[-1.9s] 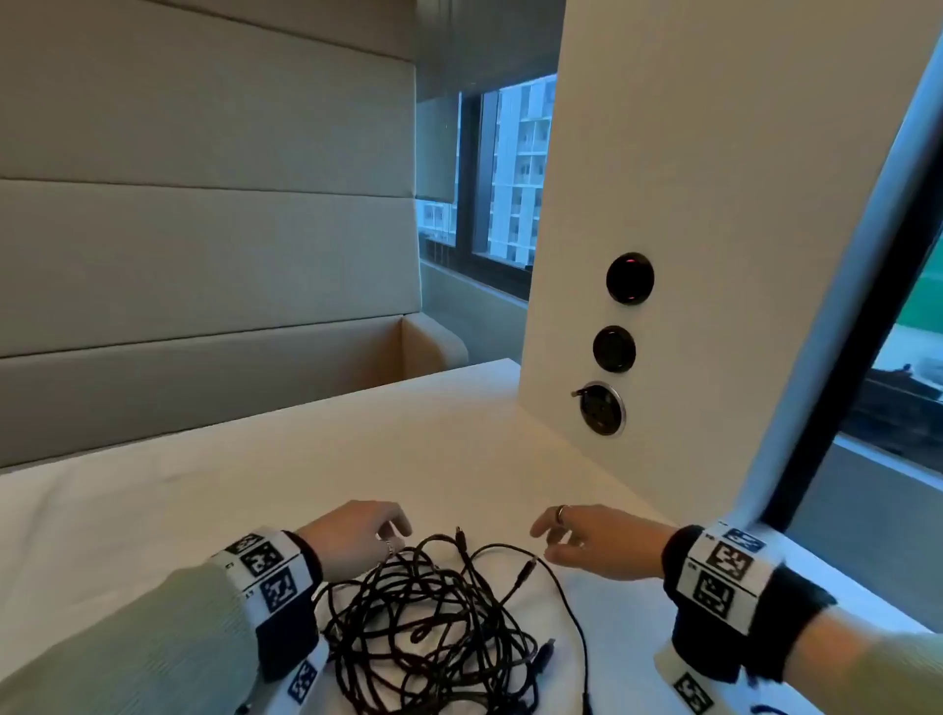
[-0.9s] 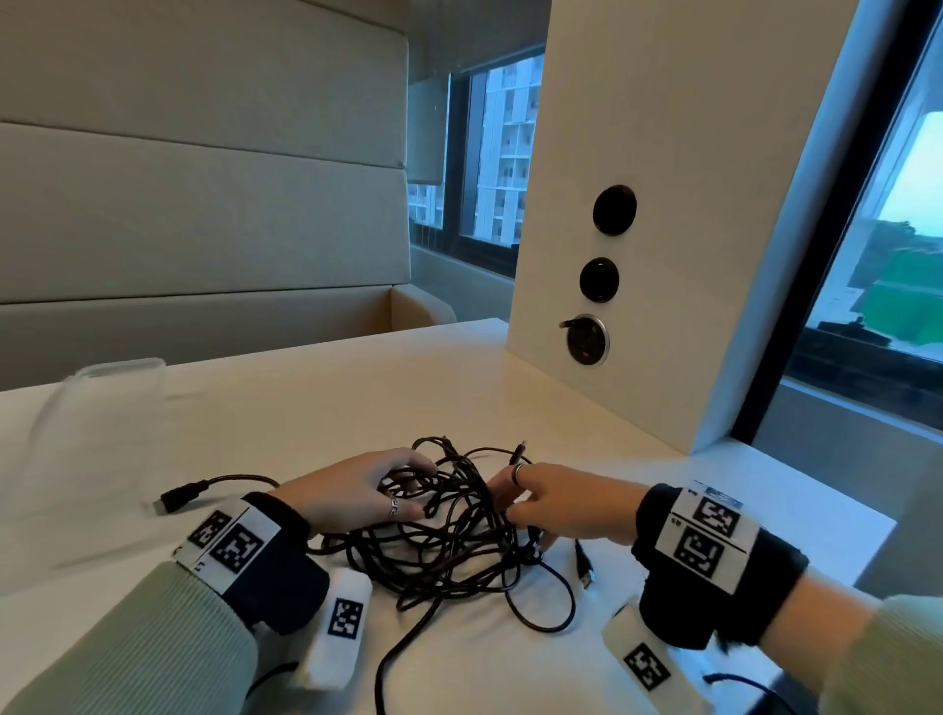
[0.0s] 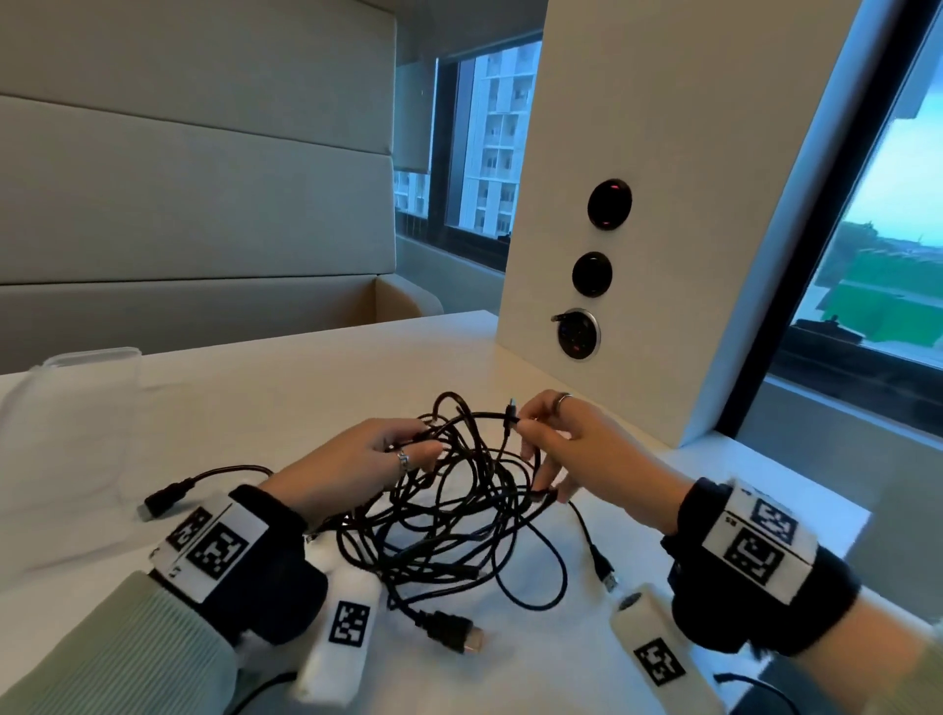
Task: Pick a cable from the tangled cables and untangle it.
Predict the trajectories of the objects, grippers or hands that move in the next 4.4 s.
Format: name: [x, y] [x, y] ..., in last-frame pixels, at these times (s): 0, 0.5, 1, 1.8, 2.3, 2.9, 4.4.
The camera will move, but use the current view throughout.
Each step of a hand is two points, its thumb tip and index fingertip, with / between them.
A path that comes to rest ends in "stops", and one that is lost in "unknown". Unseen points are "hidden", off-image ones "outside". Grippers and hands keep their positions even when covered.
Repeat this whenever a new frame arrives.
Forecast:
tangled bunch of black cables: [442, 509] [439, 470] [449, 469] [433, 500] [420, 482] [449, 486] [423, 500]
left hand: [446, 440]/[448, 463] [425, 393]/[433, 424] [518, 349]/[485, 277] [465, 406]/[460, 410] [427, 380]/[431, 377] [454, 436]/[441, 390] [415, 412]/[397, 410]
right hand: [518, 417]/[517, 426] [520, 432]/[498, 444] [508, 353]/[486, 362] [596, 369]/[587, 365] [584, 317]/[602, 358] [603, 352]/[603, 384] [602, 401]/[563, 389]

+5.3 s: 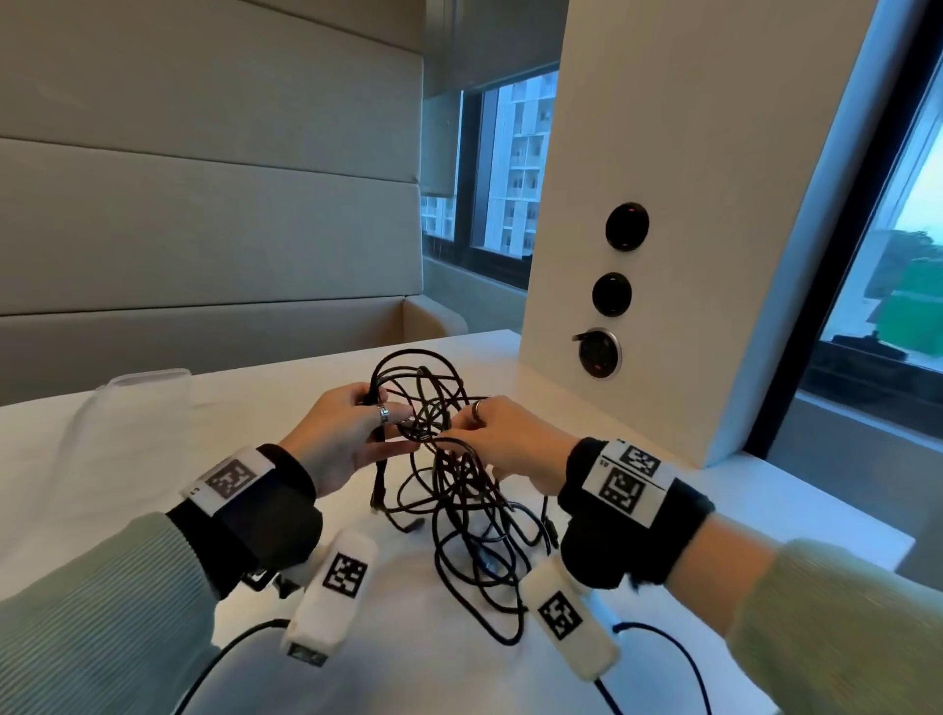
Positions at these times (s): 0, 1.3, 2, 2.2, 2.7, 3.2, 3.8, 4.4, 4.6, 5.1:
tangled bunch of black cables: [454, 475] [478, 474] [467, 478] [469, 487] [450, 489] [441, 486] [446, 497] [425, 498] [416, 500] [401, 476]
short black cable: hidden hidden [588, 344] [489, 439] [641, 314] [697, 342] [624, 412] [539, 400] [517, 403] [517, 403]
left hand: [411, 410]/[396, 401] [487, 476]/[488, 441] [470, 464]/[464, 460] [482, 473]/[481, 468] [444, 479]/[433, 469] [424, 476]/[395, 470] [437, 508]/[421, 418] [406, 529]/[408, 482] [406, 495]/[402, 480] [331, 400]/[352, 391]
right hand: [431, 431]/[443, 441] [473, 449]/[496, 436] [584, 339]/[590, 314] [486, 454]/[442, 395] [674, 251]/[686, 296] [791, 246]/[805, 320] [639, 359]/[645, 389] [542, 412]/[551, 386] [433, 491]/[432, 432] [532, 414]/[513, 421]

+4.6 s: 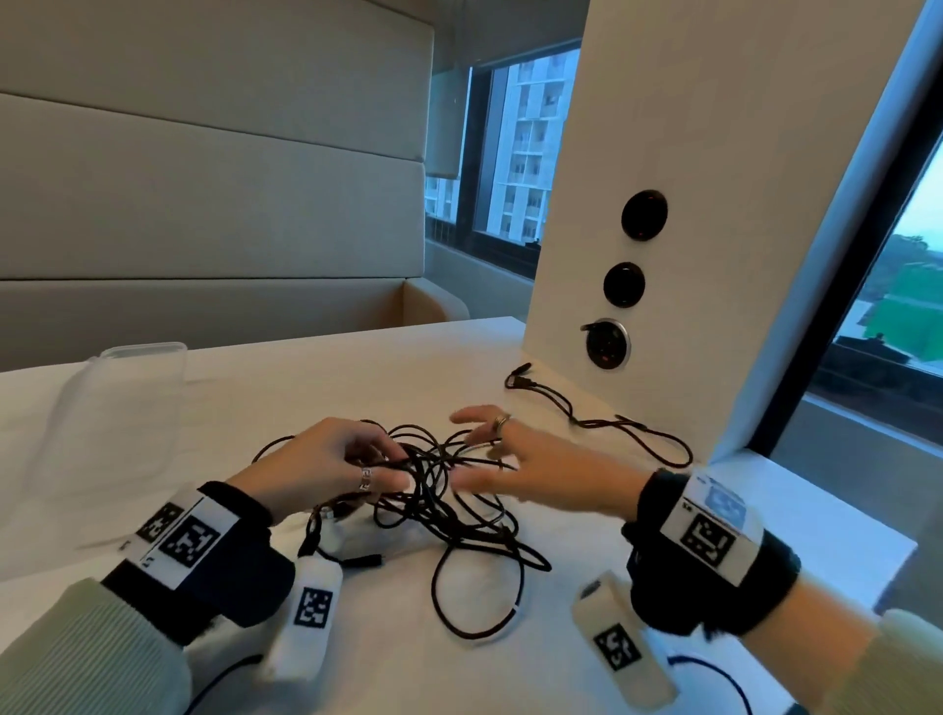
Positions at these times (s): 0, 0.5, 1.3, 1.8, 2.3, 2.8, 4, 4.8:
tangled bunch of black cables: [427, 489] [414, 464] [414, 492] [406, 495] [406, 493] [428, 487] [419, 512] [438, 526]
long black cable: hidden hidden [625, 402] [731, 322] [539, 520] [560, 399] [595, 340] [624, 404]
left hand: [416, 483]/[411, 467] [340, 382]/[362, 374] [433, 384]/[413, 323] [470, 481]/[457, 491] [478, 444]/[489, 451] [485, 465]/[488, 446] [439, 418]/[438, 440] [470, 379]/[434, 358]
right hand: [446, 480]/[443, 419] [548, 404]/[528, 411] [609, 345]/[574, 366] [869, 260]/[837, 262] [468, 468]/[483, 490] [578, 324]/[564, 373] [695, 254]/[667, 280] [609, 286]/[581, 320]

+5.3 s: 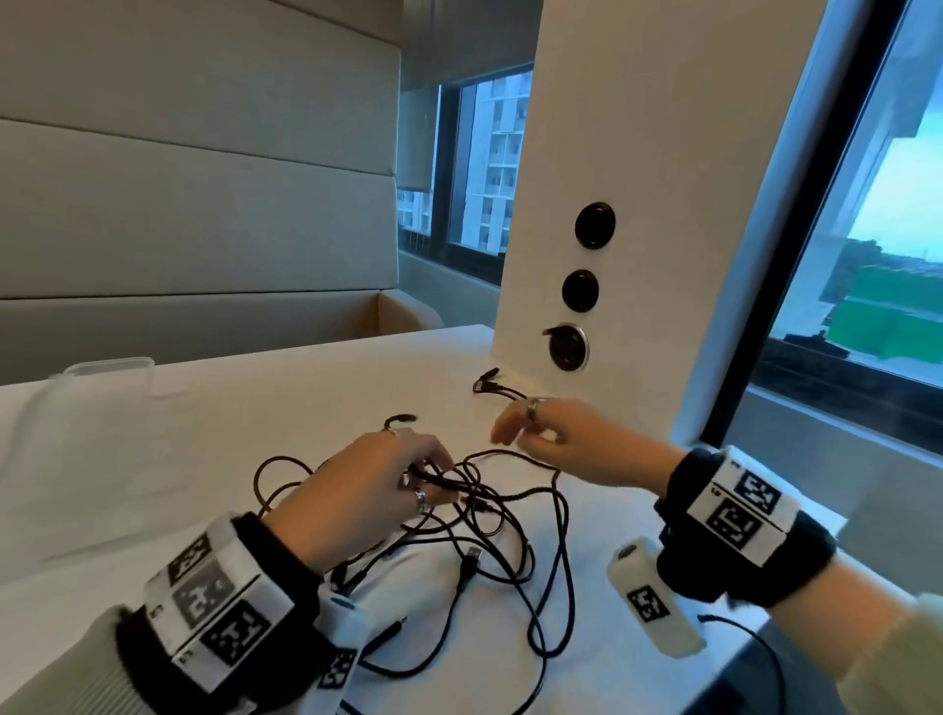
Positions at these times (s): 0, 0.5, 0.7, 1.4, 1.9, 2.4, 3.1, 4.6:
tangled bunch of black cables: [435, 523] [419, 517] [419, 517] [419, 517] [419, 517] [441, 536] [417, 523] [370, 516]
long black cable: [530, 479] [517, 448] [534, 442] [568, 373] [533, 389] [564, 332] [527, 447] [563, 419]
left hand: [469, 488]/[465, 459] [485, 402]/[464, 408] [557, 513]/[542, 494] [452, 395]/[418, 329] [472, 316]/[484, 345] [498, 511]/[505, 504] [435, 553]/[442, 502] [353, 515]/[396, 493]
right hand: [510, 439]/[482, 443] [509, 438]/[528, 467] [512, 374]/[522, 409] [591, 279]/[577, 314] [497, 407]/[486, 383] [560, 282]/[559, 315] [510, 442]/[520, 442] [576, 386]/[587, 377]

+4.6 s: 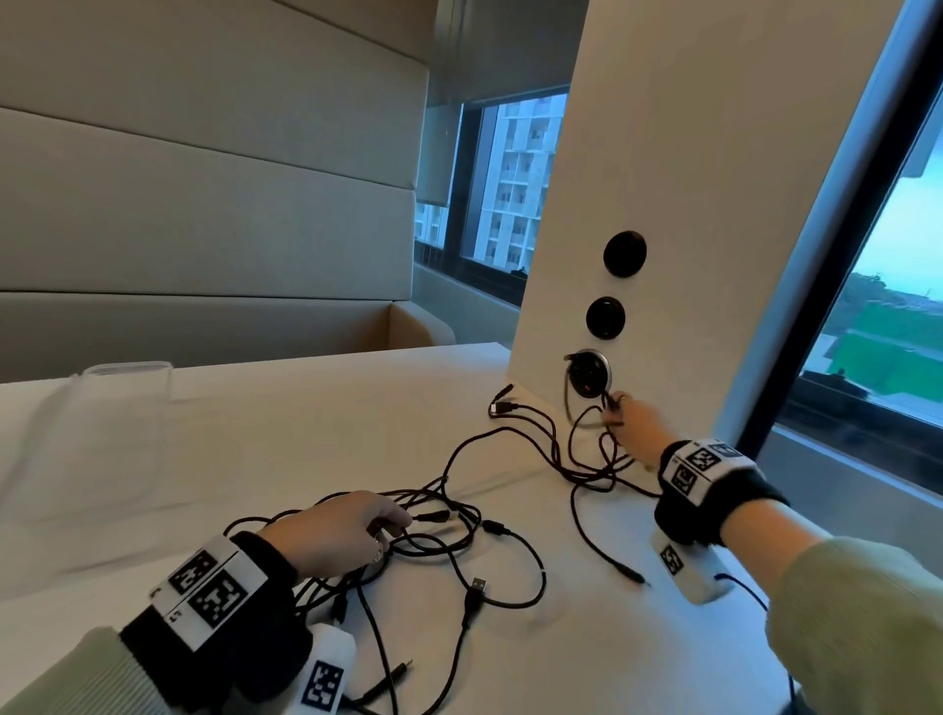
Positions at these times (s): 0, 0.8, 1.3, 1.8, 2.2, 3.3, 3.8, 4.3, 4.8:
tangled bunch of black cables: [398, 548] [388, 542] [389, 544] [392, 547] [387, 546] [352, 567] [379, 574] [361, 533] [373, 533]
long black cable: [586, 450] [531, 436] [580, 447] [578, 453] [553, 433] [593, 473] stops
black USB cable: hidden hidden hidden hidden hidden [402, 672] [485, 422] [568, 472] [474, 416]
left hand: [374, 543]/[418, 520] [374, 538]/[415, 520] [373, 544]/[412, 524] [372, 546]/[413, 526] [372, 546]/[411, 524] [360, 470]/[386, 459] [437, 600]/[464, 548] [358, 426]/[361, 454] [399, 476]/[393, 465]
right hand: [601, 416]/[611, 407] [463, 430]/[462, 425] [635, 390]/[636, 397] [604, 395]/[590, 359] [477, 471]/[487, 477] [368, 631]/[385, 612] [526, 350]/[503, 366] [572, 380]/[575, 372] [415, 333]/[430, 388]

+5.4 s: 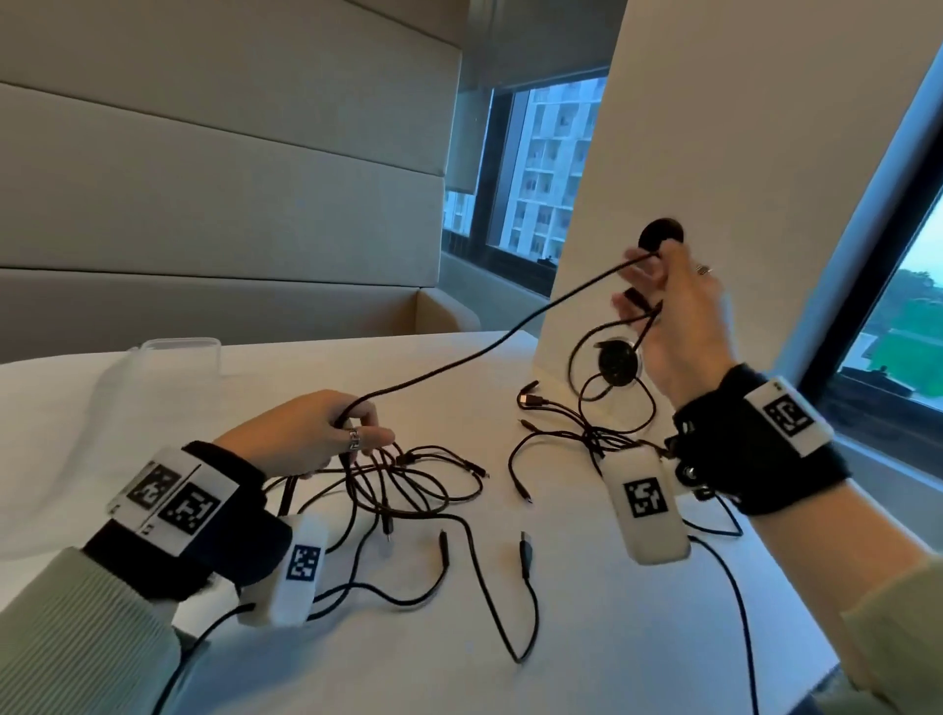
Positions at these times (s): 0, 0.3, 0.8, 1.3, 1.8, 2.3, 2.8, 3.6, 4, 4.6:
tangled bunch of black cables: [386, 494] [403, 494] [415, 478] [394, 508] [403, 499] [414, 502] [388, 490] [382, 478] [371, 459] [384, 498]
black USB cable: [597, 302] [523, 405] [477, 440] [640, 291] [557, 407] [488, 421] [647, 368] [663, 429] stops
left hand: [402, 434]/[369, 450] [426, 456]/[401, 457] [445, 464]/[449, 430] [396, 480]/[385, 493] [415, 437]/[397, 466] [432, 453]/[405, 480] [385, 454]/[359, 478] [372, 402]/[397, 397] [279, 361]/[295, 376] [423, 405]/[393, 337]
right hand: [664, 241]/[651, 259] [437, 376]/[434, 396] [432, 434]/[444, 439] [700, 268]/[678, 287] [472, 412]/[462, 388] [463, 410]/[466, 435] [656, 353]/[648, 368] [394, 494]/[400, 442] [492, 397]/[479, 424] [518, 338]/[481, 352]

